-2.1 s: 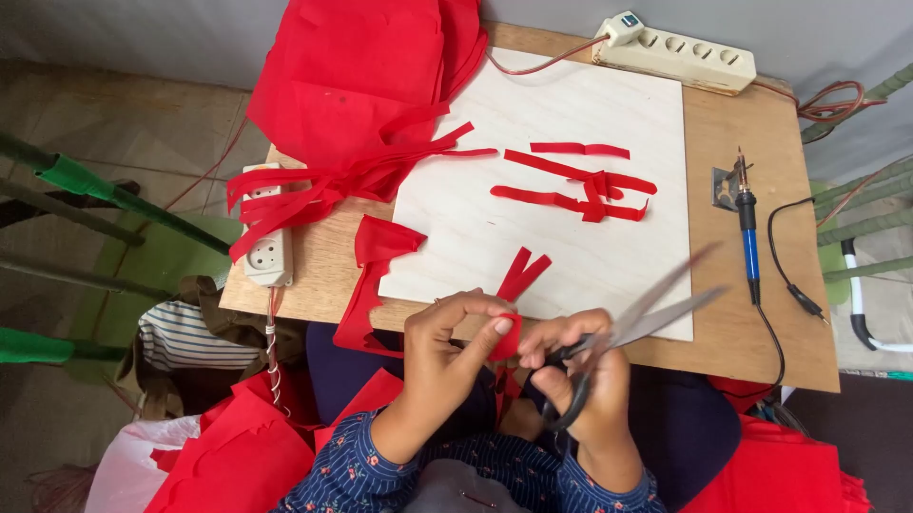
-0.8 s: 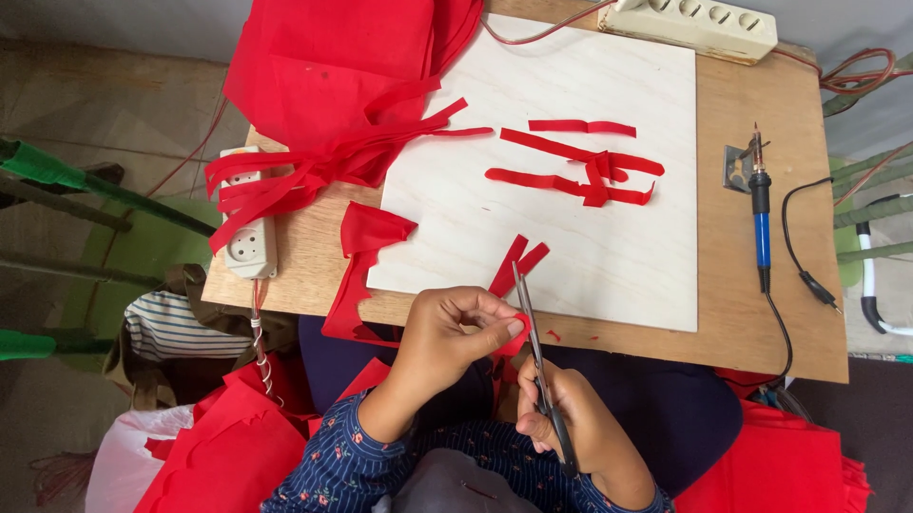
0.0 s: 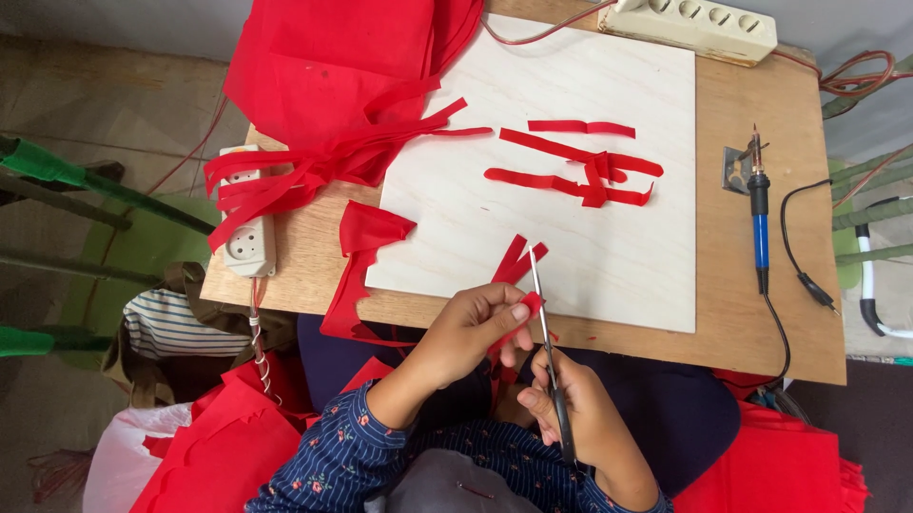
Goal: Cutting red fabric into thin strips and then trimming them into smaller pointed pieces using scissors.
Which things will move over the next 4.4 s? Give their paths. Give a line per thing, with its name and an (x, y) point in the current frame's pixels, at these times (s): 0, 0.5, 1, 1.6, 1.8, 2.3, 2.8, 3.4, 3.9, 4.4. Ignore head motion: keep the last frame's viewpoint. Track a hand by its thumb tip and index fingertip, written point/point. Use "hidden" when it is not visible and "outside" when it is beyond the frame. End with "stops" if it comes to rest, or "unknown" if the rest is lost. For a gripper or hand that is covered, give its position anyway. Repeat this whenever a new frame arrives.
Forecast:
black-handled scissors: (551, 363) (553, 368) (546, 385) (550, 376) (550, 376) (548, 384) (549, 390) (539, 401) (567, 401) (668, 388)
red fabric strip: (514, 322) (513, 313) (501, 330) (504, 330) (504, 329) (502, 327) (515, 340) (494, 351) (463, 373) outside
left hand: (528, 308)/(533, 322) (526, 307)/(527, 320) (524, 333)/(518, 347) (532, 332)/(530, 343) (532, 333)/(528, 346) (524, 336)/(525, 343) (522, 346)/(519, 348) (494, 356)/(487, 351) (457, 372)/(448, 378) (10, 110)/outside
right hand: (516, 389)/(543, 392) (524, 399)/(546, 401) (521, 438)/(541, 417) (534, 427)/(540, 412) (527, 422)/(540, 413) (523, 431)/(549, 417) (526, 438)/(552, 425) (517, 454)/(549, 436) (552, 448)/(565, 439) (664, 433)/(650, 421)

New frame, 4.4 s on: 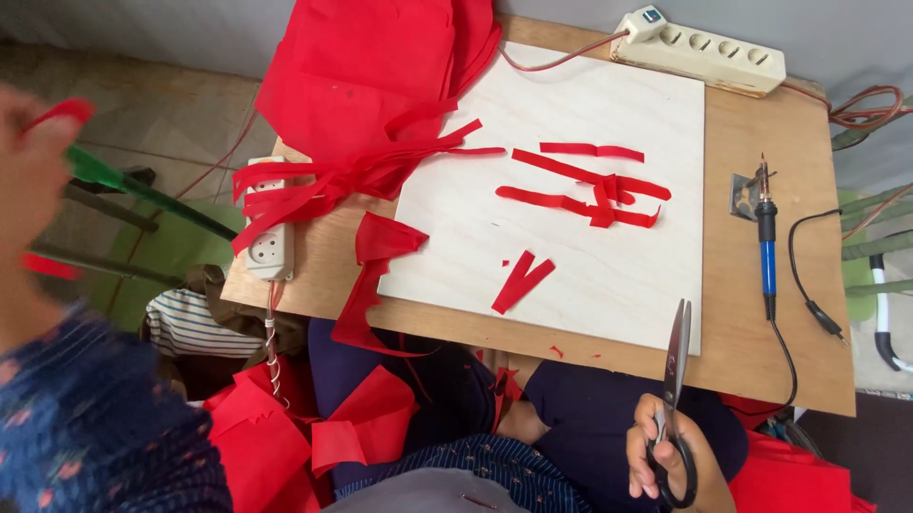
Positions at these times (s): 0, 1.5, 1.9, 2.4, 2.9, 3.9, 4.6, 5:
black-handled scissors: (669, 406) (672, 407) (662, 403) (647, 396) (653, 404) (632, 412) (551, 390) (534, 383)
red fabric strip: hidden (420, 114) (408, 41) (371, 46) (362, 65) hidden (502, 362) (509, 359)
left hand: (67, 118)/(54, 123) (414, 98)/(421, 107) (408, 31)/(407, 34) outside outside/(403, 6) unknown
right hand: (663, 450)/(650, 439) (654, 441)/(648, 441) (645, 438)/(640, 436) (630, 436)/(628, 433) (635, 442)/(633, 439) (619, 460)/(616, 441) (512, 423)/(530, 404) (499, 408)/(520, 405)

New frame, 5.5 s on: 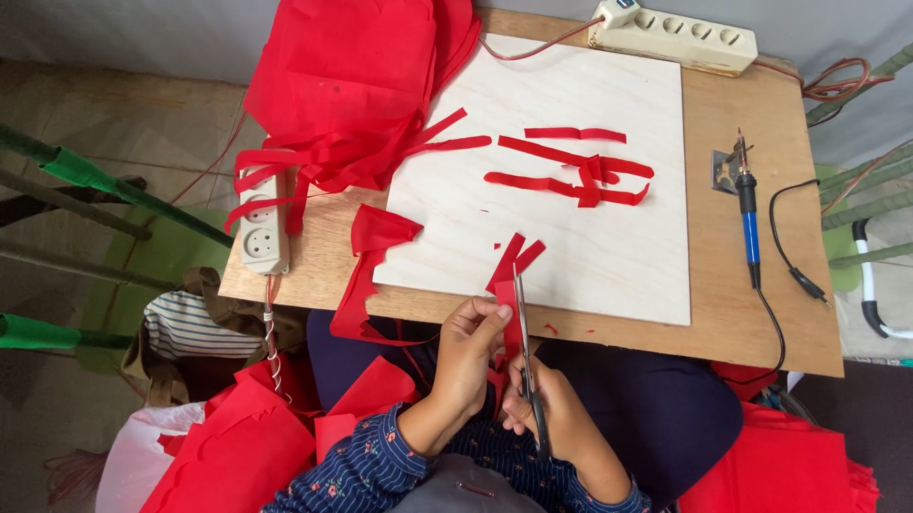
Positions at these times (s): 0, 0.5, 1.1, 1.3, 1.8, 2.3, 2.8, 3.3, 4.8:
black-handled scissors: (528, 368) (529, 373) (529, 377) (528, 377) (527, 384) (527, 380) (528, 379) (532, 383) (538, 413)
red fabric strip: (509, 331) (513, 342) (513, 346) (510, 349) (504, 364) (505, 363) (504, 363) (497, 360) (487, 335)
left hand: (506, 308)/(496, 322) (512, 321)/(501, 329) (513, 325)/(500, 334) (510, 327)/(496, 338) (509, 334)/(507, 337) (515, 334)/(505, 344) (513, 334)/(504, 345) (508, 334)/(505, 341) (494, 339)/(493, 332)
right hand: (497, 394)/(513, 391) (501, 404)/(520, 403) (499, 406)/(523, 408) (501, 411)/(525, 412) (500, 419)/(515, 412) (497, 410)/(515, 409) (498, 411)/(519, 411) (502, 418)/(524, 418) (520, 458)/(542, 448)

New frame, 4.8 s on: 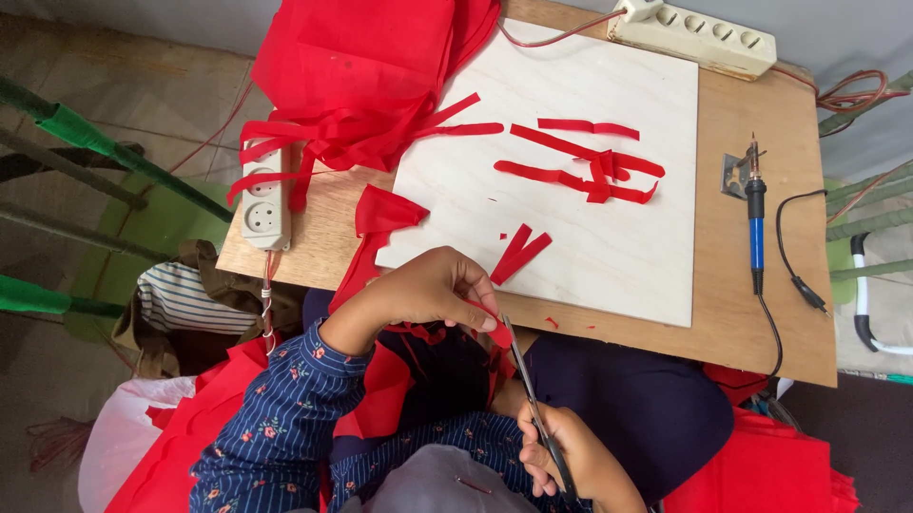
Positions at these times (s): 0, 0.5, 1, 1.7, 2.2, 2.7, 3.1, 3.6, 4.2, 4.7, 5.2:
black-handled scissors: (534, 406) (544, 404) (595, 397) (609, 398) (599, 382) (636, 321) (587, 335) (586, 334) (586, 401) (622, 333) (671, 340)
red fabric strip: (488, 325) (461, 334) outside (334, 122) stops
folded red fabric strip: (526, 254) (526, 254) (526, 254) (526, 254) (537, 250) (556, 302) (510, 318) (511, 309) (465, 397) (515, 353) (473, 298)
left hand: (495, 329)/(495, 322) (464, 331)/(456, 333) (169, 10)/(140, 14) (513, 200)/(505, 200) (525, 255)/(516, 254) (553, 305)/(556, 308) (517, 287)/(511, 288) (492, 266)/(491, 259) (370, 277)/(374, 290) (491, 354)/(484, 366) (398, 268)/(394, 270)
right hand: (514, 450)/(535, 441) (524, 443)/(545, 439) (571, 429)/(585, 432) (584, 426)/(594, 429) (571, 413)/(585, 411) (578, 327)/(608, 327) (517, 345)/(557, 339) (514, 333)/(554, 341) (529, 410)/(556, 415) (551, 348)/(581, 347) (584, 337)/(623, 343)

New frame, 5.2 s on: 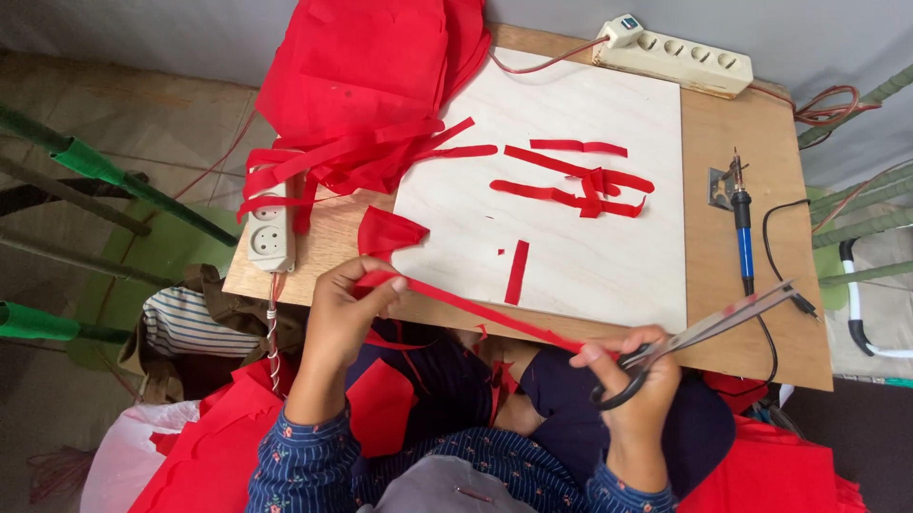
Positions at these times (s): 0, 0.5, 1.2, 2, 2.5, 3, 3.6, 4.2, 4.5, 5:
black-handled scissors: (671, 345) (611, 386) (511, 309) (604, 322) (604, 318) (644, 319) (680, 338) (696, 359) (613, 336) (618, 333)
folded red fabric strip: (478, 309) (472, 340) (420, 385) (530, 345) (530, 360) (530, 322) (555, 315) (529, 321) (518, 326) (525, 382)
folded red fabric strip: (516, 272) (516, 272) (518, 271) (516, 317) (525, 335) (490, 308) (482, 362) (451, 280) (515, 320) (520, 286)
left hand: (404, 282)/(400, 285) (408, 264)/(402, 267) (501, 472)/(502, 473) (530, 352)/(526, 335) (532, 352)/(530, 338) (480, 315)/(498, 296) (478, 332)/(486, 340) (475, 302)/(472, 265) (546, 337)/(549, 312) (520, 297)/(509, 254)
right hand: (586, 345)/(624, 350) (547, 391)/(578, 396) (520, 324)/(517, 286) (537, 342)/(582, 336) (536, 347)/(575, 343) (579, 340)/(617, 342) (614, 349)/(651, 355) (644, 345)/(663, 348) (542, 352)/(586, 348) (547, 342)/(590, 342)

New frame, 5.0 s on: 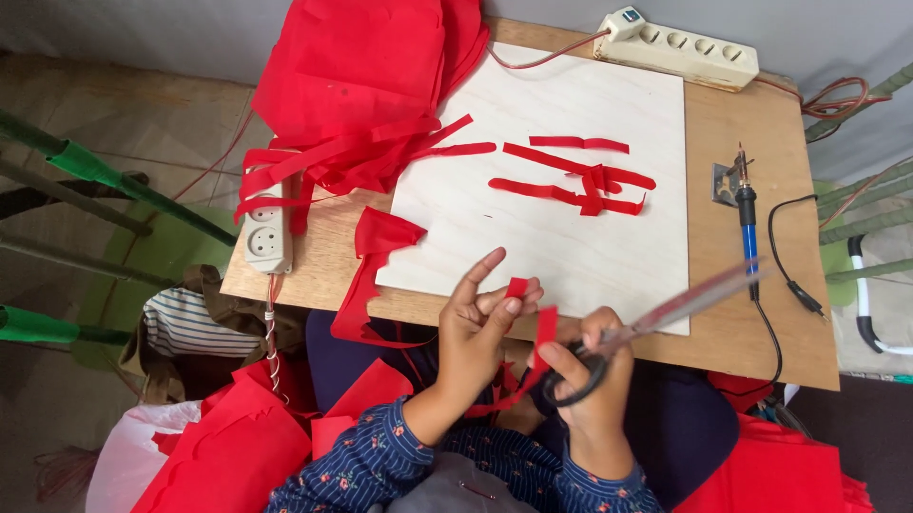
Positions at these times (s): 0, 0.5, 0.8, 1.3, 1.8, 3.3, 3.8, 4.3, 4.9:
black-handled scissors: (616, 339) (596, 327) (594, 332) (621, 333) (624, 323) (521, 343) (525, 345) (529, 353) (532, 356)
folded red fabric strip: (522, 388) (527, 322) (526, 315) (536, 317) (526, 315) (507, 295) (509, 295) (503, 302) (490, 312)
folded red fabric strip: (515, 292) (529, 302) (527, 302) (536, 317) (526, 315) (507, 295) (509, 295) (503, 302) (490, 312)
left hand: (517, 301)/(506, 258) (517, 305)/(543, 281) (528, 307)/(544, 292) (532, 319)/(545, 309) (530, 317)/(533, 310) (503, 296)/(502, 301) (504, 294)/(505, 300) (502, 294)/(502, 303) (508, 300)/(505, 306)
right hand: (544, 348)/(588, 347) (531, 316)/(573, 329) (530, 317)/(569, 331) (538, 319)/(591, 331) (540, 308)/(593, 323) (488, 380)/(506, 375) (493, 381)/(515, 379) (504, 392)/(524, 390) (511, 407)/(528, 392)

